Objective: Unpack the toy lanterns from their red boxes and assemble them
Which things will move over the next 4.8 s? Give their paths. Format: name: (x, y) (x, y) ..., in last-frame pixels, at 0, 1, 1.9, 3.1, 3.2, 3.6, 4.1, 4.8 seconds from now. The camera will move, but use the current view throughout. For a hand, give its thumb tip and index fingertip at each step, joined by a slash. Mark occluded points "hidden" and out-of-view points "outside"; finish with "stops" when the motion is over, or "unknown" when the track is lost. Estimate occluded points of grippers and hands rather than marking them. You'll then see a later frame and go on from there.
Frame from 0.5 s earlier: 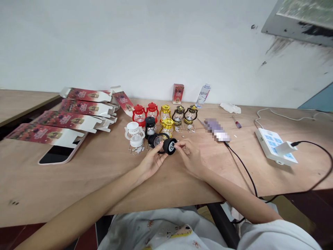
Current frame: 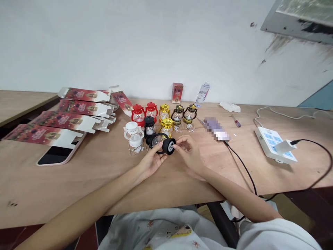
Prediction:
black toy lantern: (162, 142) (163, 144) (175, 139) (184, 130) stops
left hand: (163, 143)/(164, 143) (163, 144)/(165, 143) (174, 154)/(170, 142) (175, 167)/(177, 168) (175, 167)/(177, 168) stops
right hand: (175, 147)/(176, 143) (173, 148)/(175, 144) (181, 149)/(175, 140) (182, 138)/(184, 125) (182, 138)/(183, 126) (186, 136)/(188, 124) (190, 94)/(189, 84) (178, 98)/(181, 85)

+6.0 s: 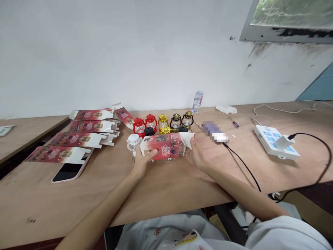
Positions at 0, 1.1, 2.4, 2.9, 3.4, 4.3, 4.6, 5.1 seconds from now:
red lantern box: (164, 148) (167, 154) (157, 148) (152, 146) (144, 142) (138, 145) stops
left hand: (158, 150)/(153, 140) (167, 166)/(154, 147) (154, 170)/(144, 158) (160, 158)/(161, 153) (159, 156)/(162, 156) unknown
right hand: (191, 139)/(182, 131) (180, 146)/(180, 146) (203, 124)/(203, 125) (205, 123)/(206, 123) (175, 163)/(170, 159) (171, 163)/(163, 162) (175, 161)/(167, 162) (170, 167)/(162, 160)

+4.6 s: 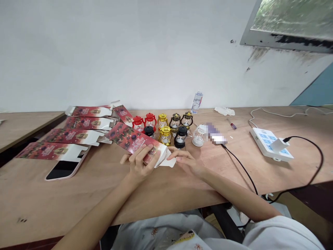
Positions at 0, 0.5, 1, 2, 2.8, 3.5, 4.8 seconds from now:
red lantern box: (138, 143) (139, 144) (142, 147) (156, 153) (111, 126) (74, 125) (74, 123)
white toy lantern: (199, 136) (199, 136) (199, 136) (199, 136) (199, 136) (199, 135) (168, 153)
left hand: (157, 154)/(159, 156) (156, 153)/(160, 154) (155, 155)/(160, 159) (161, 169)/(167, 177) (124, 137)/(127, 138) (90, 127)/(89, 111) (166, 163)/(164, 150)
right hand: (176, 161)/(167, 161) (170, 167)/(162, 159) (179, 165)/(171, 164) (182, 150)/(172, 144) (190, 141)/(190, 138) (196, 135)/(199, 125) (180, 155)/(178, 157)

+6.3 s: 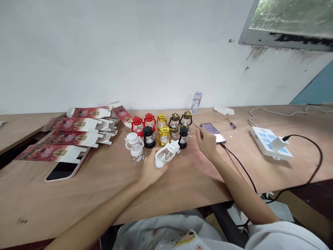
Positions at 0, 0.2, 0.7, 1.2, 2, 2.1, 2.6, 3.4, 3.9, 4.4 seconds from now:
white toy lantern: (167, 154) (163, 150) (162, 151) (164, 152) (171, 162) (170, 163) (163, 162) stops
wire lantern handle: (196, 126) (190, 140) (192, 150) hidden hidden hidden (193, 149) stops
left hand: (166, 162)/(162, 151) (164, 158)/(157, 147) (164, 158)/(156, 148) (166, 160)/(157, 148) (172, 168)/(169, 158) (172, 169)/(168, 158) (167, 162)/(165, 156) stops
right hand: (198, 130)/(197, 137) (193, 141)/(196, 144) (188, 145)/(189, 139) (187, 148)/(186, 139) (185, 144)/(181, 145) (183, 148)/(179, 149) (173, 165)/(170, 158) (168, 167)/(166, 167) (169, 168)/(167, 169) (171, 167)/(169, 168)

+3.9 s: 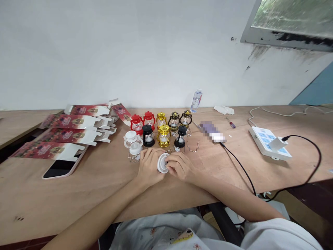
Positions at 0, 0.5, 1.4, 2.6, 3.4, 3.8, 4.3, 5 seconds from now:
small white battery cover: (162, 164) (163, 163) (167, 165) (193, 147) stops
right hand: (168, 167)/(166, 168) (170, 166)/(168, 167) (171, 165)/(168, 165) (191, 136)/(192, 138) (168, 164)/(168, 165) (168, 166)/(169, 167) (169, 166)/(168, 166) (174, 153)/(179, 154)

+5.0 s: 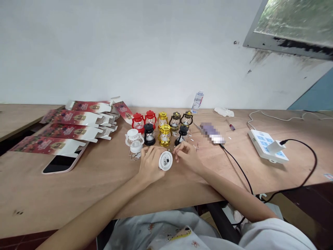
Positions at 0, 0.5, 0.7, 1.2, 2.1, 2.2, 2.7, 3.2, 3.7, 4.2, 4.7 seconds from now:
white toy lantern: (164, 160) (162, 157) (161, 156) (158, 153) (161, 157) (161, 158) (161, 157) (162, 158) (163, 160) (188, 157) (198, 134)
left hand: (163, 160)/(166, 154) (165, 157)/(166, 152) (165, 155)/(167, 152) (167, 155)/(170, 155) (167, 157)/(172, 157) (167, 157)/(172, 157) (167, 158)/(172, 157) (167, 157)/(172, 157) (170, 162)/(174, 164) (173, 171)/(181, 172) (171, 171)/(177, 169)
right hand: (175, 152)/(180, 154) (167, 174)/(163, 172) (167, 168)/(163, 174) (167, 165)/(164, 169) (194, 142)/(195, 141) (195, 144)/(193, 142) (195, 140)/(190, 142) (196, 141)/(190, 142) (191, 131)/(189, 131) (186, 147)/(185, 140) (195, 130)/(198, 126)

